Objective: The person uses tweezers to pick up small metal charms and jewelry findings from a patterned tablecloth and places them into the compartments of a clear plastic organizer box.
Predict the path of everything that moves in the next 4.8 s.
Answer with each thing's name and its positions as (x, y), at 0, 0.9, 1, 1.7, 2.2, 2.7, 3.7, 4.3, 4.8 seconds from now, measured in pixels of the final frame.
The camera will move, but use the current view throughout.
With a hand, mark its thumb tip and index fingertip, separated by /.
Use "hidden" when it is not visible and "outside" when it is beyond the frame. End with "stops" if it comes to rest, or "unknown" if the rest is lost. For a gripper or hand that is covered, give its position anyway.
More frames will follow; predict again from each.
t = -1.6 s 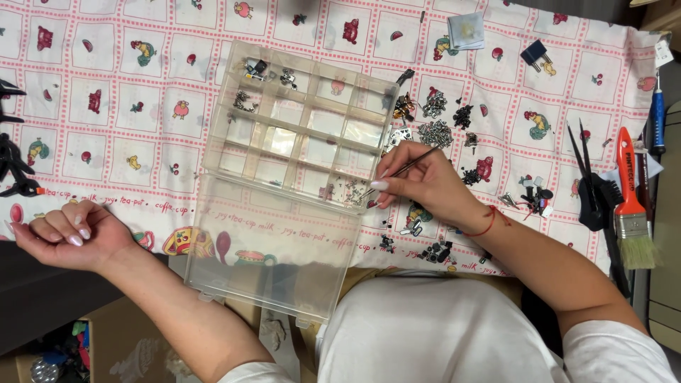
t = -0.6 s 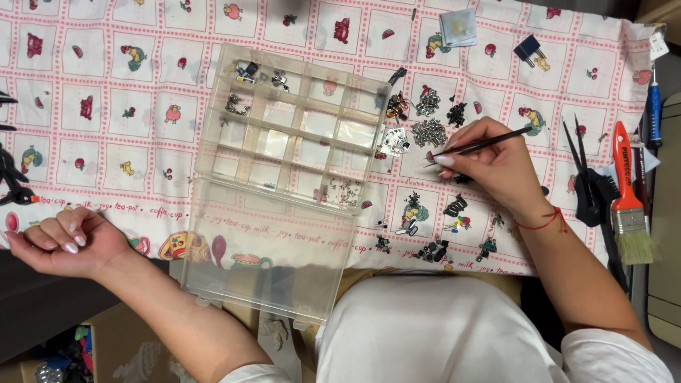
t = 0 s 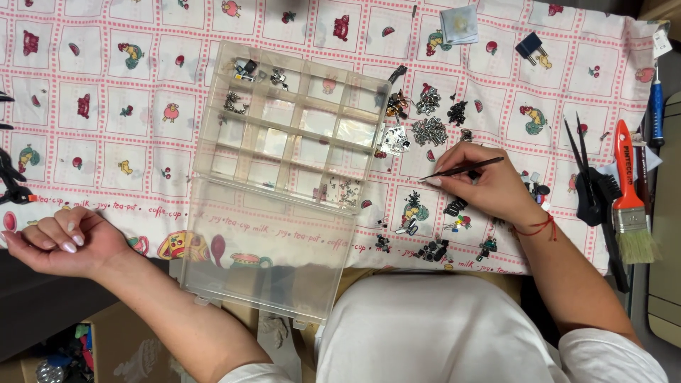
black tweezers: (461, 169) (404, 173) (399, 173) (391, 174) (445, 155) (453, 163) (457, 161) (459, 161) (434, 179)
left hand: (7, 233)/(32, 239) (10, 231)/(46, 249) (9, 230)/(43, 247) (10, 231)/(24, 236) (10, 232)/(36, 242) (10, 229)/(52, 249) (11, 231)/(53, 249) (11, 231)/(53, 249) (10, 233)/(27, 236)
right hand: (438, 180)/(445, 176) (381, 187)/(388, 183) (375, 188)/(382, 184) (366, 191)/(374, 181) (421, 170)/(418, 156) (435, 176)/(436, 168) (439, 175)/(442, 168) (440, 175)/(444, 169) (410, 191)/(420, 188)

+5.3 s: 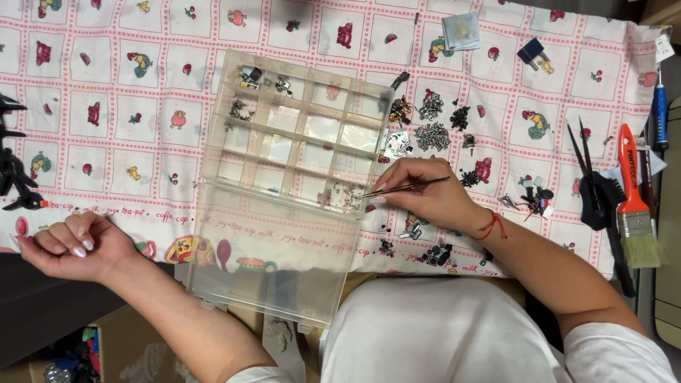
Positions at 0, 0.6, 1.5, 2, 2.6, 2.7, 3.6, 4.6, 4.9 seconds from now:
black tweezers: (405, 187) (407, 178) (486, 165) (480, 167) (471, 175) (471, 175) (434, 188) (409, 185) (436, 171)
left hand: (21, 237)/(62, 256) (24, 238)/(51, 249) (22, 237)/(42, 242) (20, 237)/(64, 254) (21, 237)/(63, 254) (19, 237)/(63, 254) (22, 237)/(31, 235) (22, 235)/(40, 241) (22, 236)/(33, 236)
right hand: (381, 200)/(389, 195) (383, 194)/(390, 183) (489, 183)/(459, 152) (473, 179)/(469, 166) (464, 181)/(460, 176) (465, 179)/(461, 176) (427, 193)/(424, 187) (400, 194)/(401, 181) (427, 177)/(427, 168)

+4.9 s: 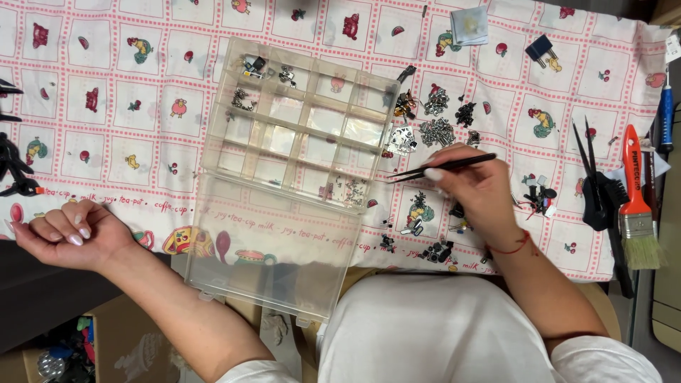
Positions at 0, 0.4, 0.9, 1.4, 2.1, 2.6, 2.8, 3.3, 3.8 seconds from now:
black tweezers: (442, 167) (471, 165) (460, 173) (458, 174) (450, 165) (442, 147) (443, 146) (445, 144) (456, 148)
left hand: (17, 224)/(29, 225) (18, 224)/(31, 225) (19, 224)/(53, 241) (17, 226)/(60, 246) (17, 224)/(38, 232) (17, 223)/(36, 231) (18, 225)/(31, 228) (16, 226)/(34, 230) (18, 225)/(28, 225)
right hand: (432, 173)/(433, 164) (452, 176)/(458, 165) (443, 183)/(447, 173) (440, 182)/(443, 176) (427, 175)/(434, 167) (425, 157)/(425, 150) (425, 152)/(426, 147) (426, 153)/(430, 146) (428, 163)/(444, 150)

